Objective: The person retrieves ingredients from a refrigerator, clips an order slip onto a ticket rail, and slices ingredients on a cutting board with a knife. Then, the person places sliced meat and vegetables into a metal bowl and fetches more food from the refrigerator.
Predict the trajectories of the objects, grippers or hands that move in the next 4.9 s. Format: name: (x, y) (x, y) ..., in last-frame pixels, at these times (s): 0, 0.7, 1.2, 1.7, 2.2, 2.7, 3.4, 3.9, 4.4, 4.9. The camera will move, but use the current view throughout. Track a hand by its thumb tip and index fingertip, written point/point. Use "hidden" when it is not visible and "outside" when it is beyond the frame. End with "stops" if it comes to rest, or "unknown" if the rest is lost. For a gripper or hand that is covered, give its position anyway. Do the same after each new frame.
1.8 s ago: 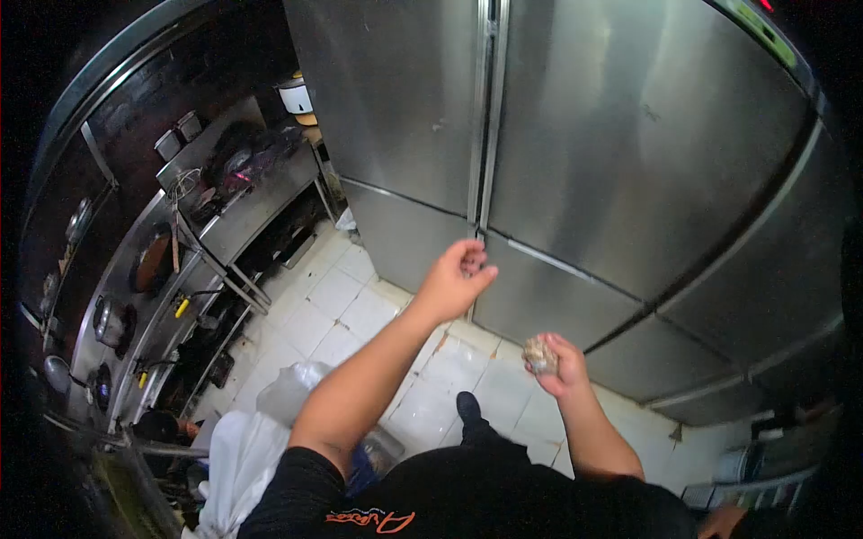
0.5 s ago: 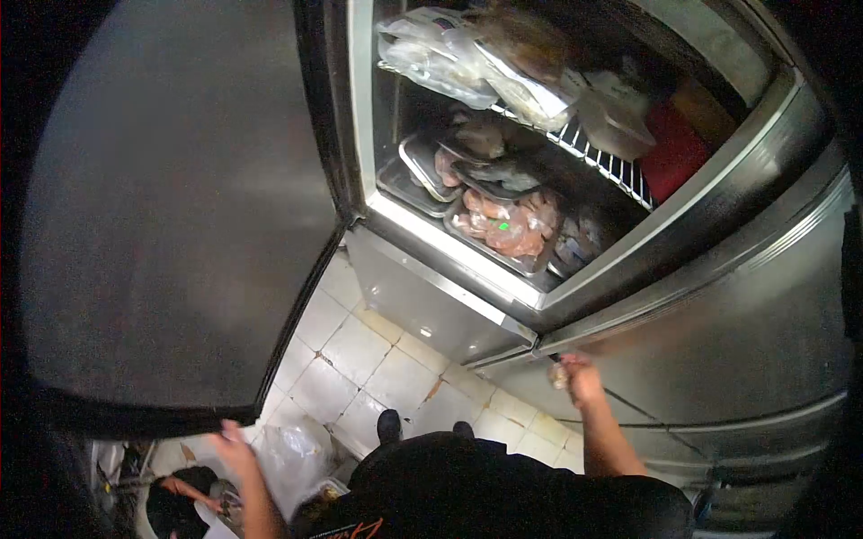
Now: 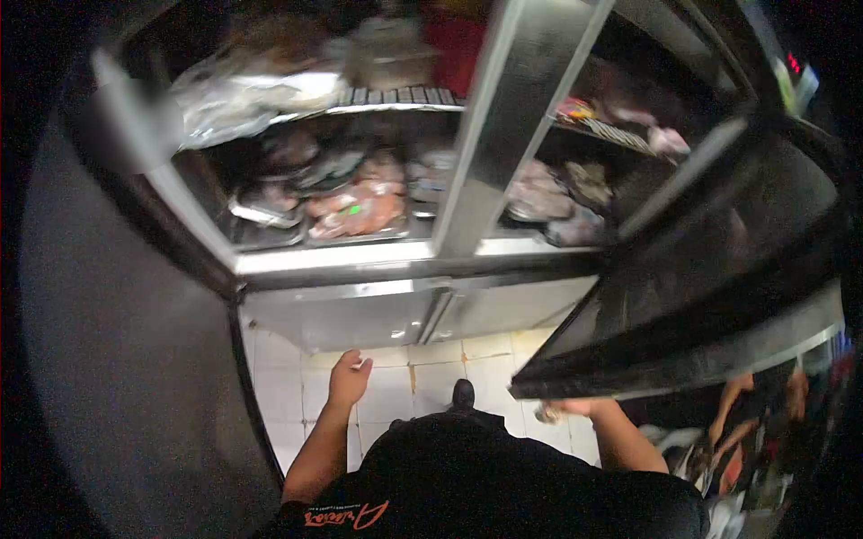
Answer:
small plastic-wrapped meat portion: (547, 412) (557, 417) (533, 379) (495, 317) (485, 361) (476, 392) (469, 390) (471, 392) (466, 399) (439, 419)
metal tray of wrapped meat: (537, 193) (537, 193) (537, 193) (537, 193) (537, 193) (537, 193) (536, 187) (577, 159) (524, 173) (532, 195)
tray of clear plastic packets: (431, 179) (431, 179) (431, 179) (431, 176) (415, 162) (444, 182) stops
left hand: (371, 362)/(357, 352) (355, 436)/(339, 437) (490, 293)/(507, 297) (491, 310)/(484, 298) (486, 347)/(462, 340) (474, 380)/(457, 373) (461, 376)/(446, 373) (467, 378)/(448, 372) (457, 385)/(438, 383) (420, 409)/(423, 412)
right hand: (545, 406)/(544, 399) (562, 408)/(558, 408) (505, 304)/(501, 293) (452, 197)/(444, 197) (450, 145)/(447, 147) (487, 108)/(481, 106) (532, 207)/(521, 212) (580, 164)/(565, 167) (514, 191)/(502, 196) (529, 223)/(515, 233)

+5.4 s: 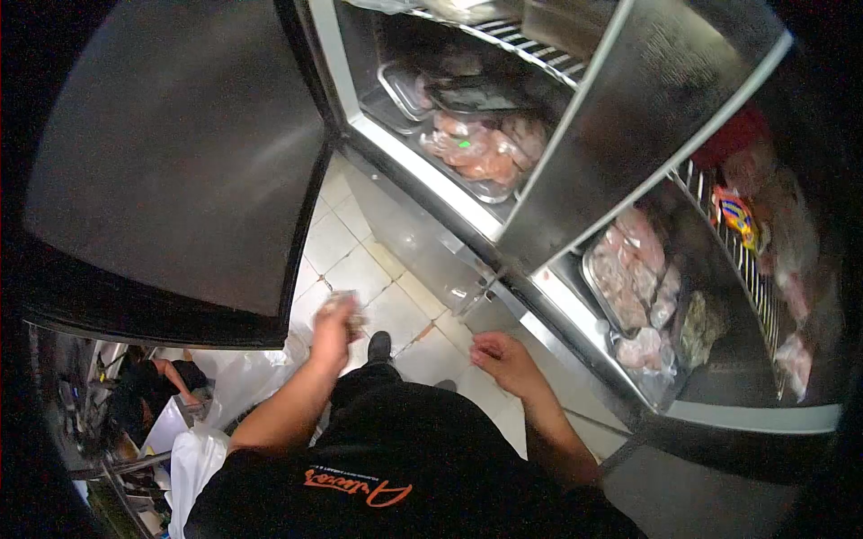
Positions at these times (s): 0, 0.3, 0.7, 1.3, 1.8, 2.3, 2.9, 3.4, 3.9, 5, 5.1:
small plastic-wrapped meat portion: (345, 314) (481, 251) (443, 256) (443, 251) (464, 422) outside (441, 516) (462, 424) (436, 357) outside outside
steel refrigerator door: (182, 189) (182, 189) (182, 189) (182, 189) (182, 189) (182, 189) (182, 189) (191, 117) (362, 67) hidden hidden
steel refrigerator door: (701, 492) (701, 492) (701, 492) (701, 492) (701, 492) outside outside (698, 420) (636, 203) hidden hidden
clear plastic bag of pale meat: hidden hidden hidden hidden hidden (396, 55) hidden hidden hidden outside outside
left hand: (347, 299)/(352, 301) (473, 262)/(480, 248) (439, 73)/(435, 77) (439, 53)/(435, 52) (471, 47)/(468, 41) (385, 40)/(399, 41) (309, 349)/(300, 342) (256, 283)/(251, 281) (345, 326)/(337, 317) outside outside
right hand: (474, 357)/(475, 341) (467, 242)/(473, 226) (443, 242)/(445, 239) (440, 239)/(445, 238) (457, 412)/(457, 414) outside outside (453, 440)/(457, 421) (437, 368)/(434, 361) outside outside

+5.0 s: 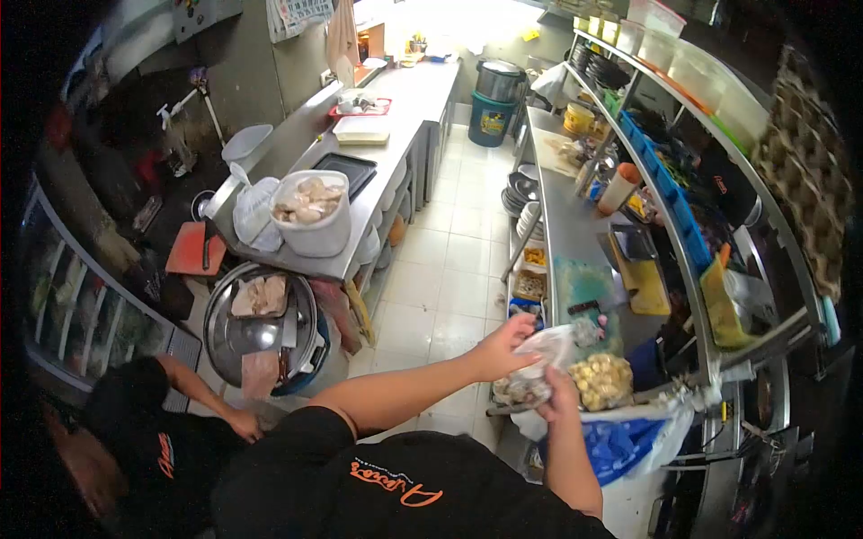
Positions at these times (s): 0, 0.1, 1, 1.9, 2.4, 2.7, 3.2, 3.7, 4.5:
small plastic-wrapped meat portion: (545, 387) (561, 358) (516, 274) hidden hidden hidden hidden hidden hidden
clear plastic bag of pale meat: (543, 349) (575, 325) (596, 294) hidden hidden hidden hidden hidden hidden
white order slip: hidden hidden hidden hidden (376, 61) (376, 61) (374, 63) (370, 56) (380, 27)
left hand: (537, 357)/(534, 323) (542, 326)/(538, 290) (455, 235)/(450, 238) (464, 137)/(461, 142) (438, 89)/(434, 92) (416, 87)/(414, 90) (416, 89)/(412, 92) (413, 88)/(412, 91) (434, 89)/(430, 92)
right hand: (550, 366)/(540, 362) (577, 332)/(564, 332) (521, 264)/(517, 268) (487, 191)/(490, 193) (476, 117)/(476, 118) (417, 70)/(417, 73) (376, 58)/(378, 58) (370, 53)/(369, 54) (384, 22)/(381, 23)

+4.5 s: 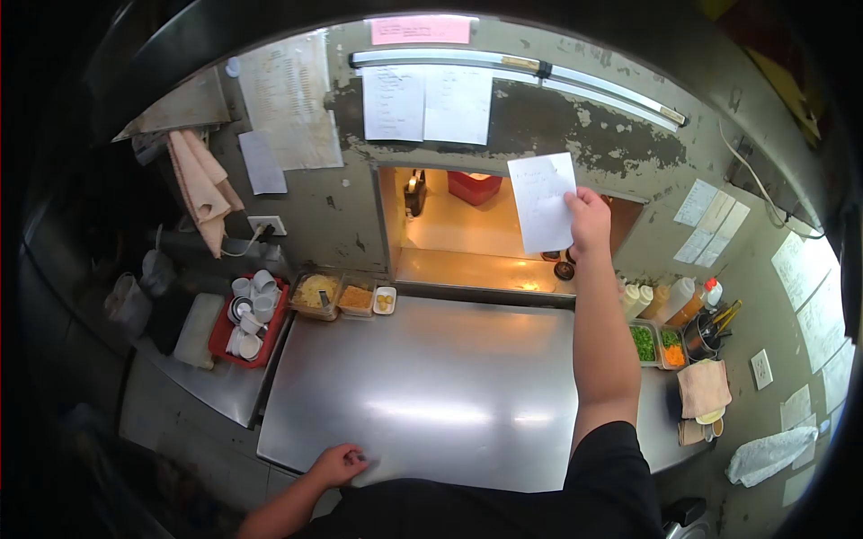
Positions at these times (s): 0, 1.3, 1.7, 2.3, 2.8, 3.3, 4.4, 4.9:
white order slip: (543, 202) (574, 129) (574, 127) (569, 121) stops
left hand: (366, 467)/(360, 455) (326, 503)/(318, 503) (327, 499)/(320, 501) (332, 512)/(324, 515) (328, 525)/(322, 528) (329, 538)/outside (324, 531)/outside (317, 526)/(311, 527)
right hand: (568, 194)/(565, 191) (599, 125)/(598, 124) (597, 120)/(596, 119) (605, 138)/(603, 139) (430, 297)/(430, 284) (488, 108)/(494, 110) (487, 248)/(485, 252) (448, 405)/(446, 401)

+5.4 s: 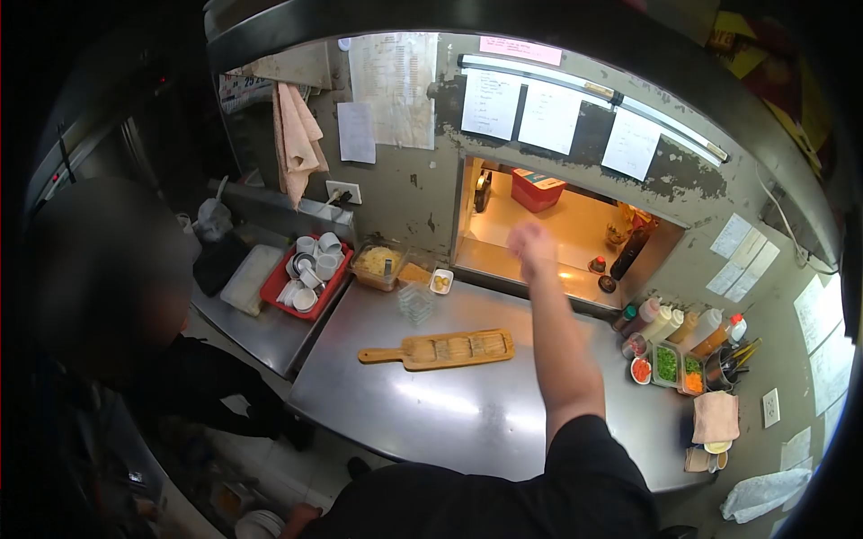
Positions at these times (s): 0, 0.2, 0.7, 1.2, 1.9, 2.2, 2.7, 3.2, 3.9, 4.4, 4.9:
clear plastic bag of pale meat: hidden hidden hidden hidden hidden hidden hidden (85, 389) (79, 390) (88, 400) (93, 411)
kitchen knife: hidden hidden hidden hidden hidden hidden hidden (100, 430) (100, 430) (102, 411) (98, 390)
left hand: (322, 511)/(315, 512) (322, 515)/(314, 515) (312, 502)/(304, 498) (317, 510)/(313, 509) (283, 484)/(280, 486) (256, 464)/(254, 465) (199, 418)/(200, 423) (142, 412)/(146, 418) (113, 411)/(115, 417) (103, 410)/(105, 419) (107, 429)/(112, 433)
right hand: (517, 228)/(519, 226) (551, 147)/(554, 152) (555, 145)/(571, 153) (533, 174)/(529, 178) (302, 399)/(303, 396) (206, 398)/(211, 396) (164, 374)/(167, 374) (149, 362)/(150, 364) (97, 392)/(89, 394) (96, 396)/(92, 395) (99, 370)/(100, 375)

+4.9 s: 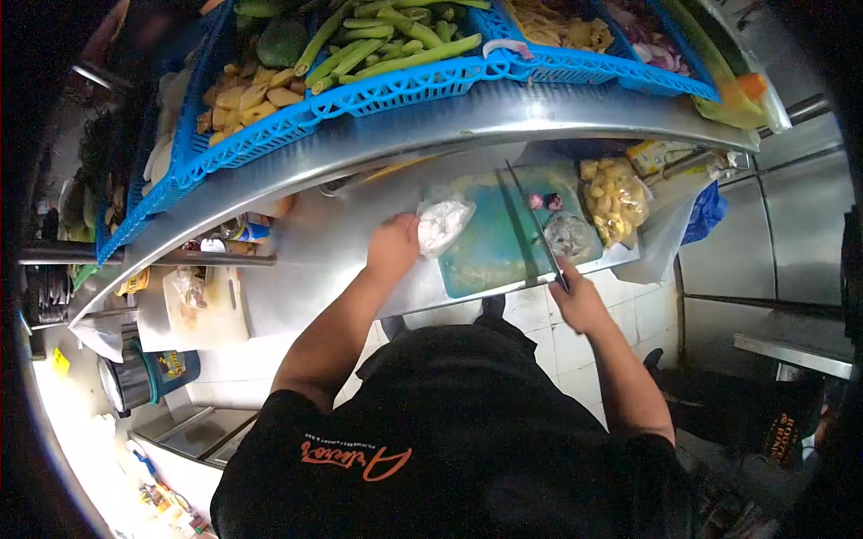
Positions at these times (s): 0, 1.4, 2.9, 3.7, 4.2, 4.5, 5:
clear plastic bag of pale meat: (441, 225) (470, 210) (436, 271) (466, 234) (480, 229) (491, 212) (454, 236)
kitchen knife: (538, 229) (544, 262) (517, 207) (517, 207) hidden hidden hidden
left hand: (418, 221)/(412, 223) (430, 168)/(437, 168) (372, 218)/(362, 213) (444, 244)/(443, 236) (489, 253)/(441, 213) (472, 266)/(459, 249) (454, 260)/(445, 248)
right hand: (552, 287)/(553, 270) (585, 307)/(572, 278) (484, 295)/(489, 274) (484, 247)/(477, 227) (474, 227)/(467, 205) (475, 226)/(468, 206) (477, 249)/(474, 229)

